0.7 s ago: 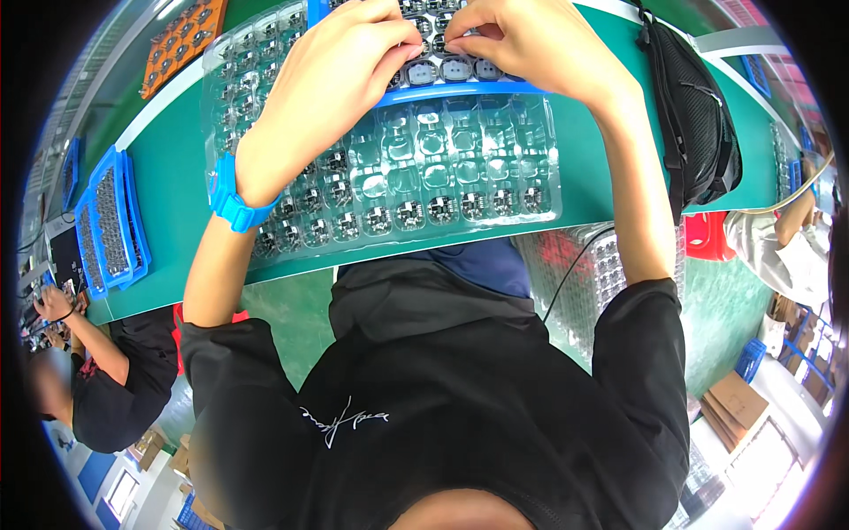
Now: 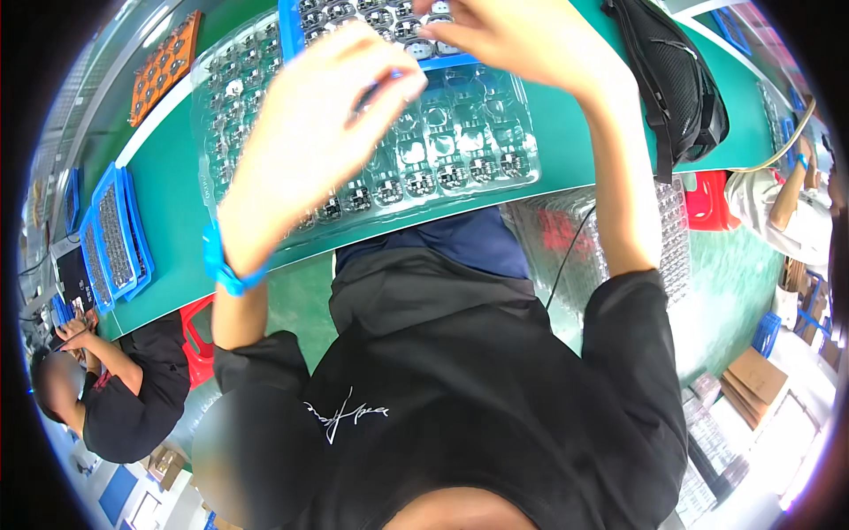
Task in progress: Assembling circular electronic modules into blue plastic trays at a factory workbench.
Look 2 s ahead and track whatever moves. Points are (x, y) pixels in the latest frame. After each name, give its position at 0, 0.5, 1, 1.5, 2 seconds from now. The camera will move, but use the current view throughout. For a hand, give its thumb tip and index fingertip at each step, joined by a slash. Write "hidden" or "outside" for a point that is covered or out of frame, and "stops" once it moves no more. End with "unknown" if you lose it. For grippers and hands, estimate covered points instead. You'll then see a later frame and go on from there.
round black and silver electronic module: (513, 163) (507, 165) (456, 82) (418, 56) (419, 55)
round black and silver electronic module: (483, 168) (452, 130) (418, 92) (383, 57) (391, 57)
left hand: (419, 88)/(413, 75) (489, 186)/(491, 153) (489, 195)/(476, 190) (380, 85)/(372, 71) (384, 76)/(383, 63)
right hand: (454, 36)/(451, 28) (513, 191)/(516, 165) (481, 92)/(477, 77) (437, 62)/(436, 52) (430, 62)/(432, 53)

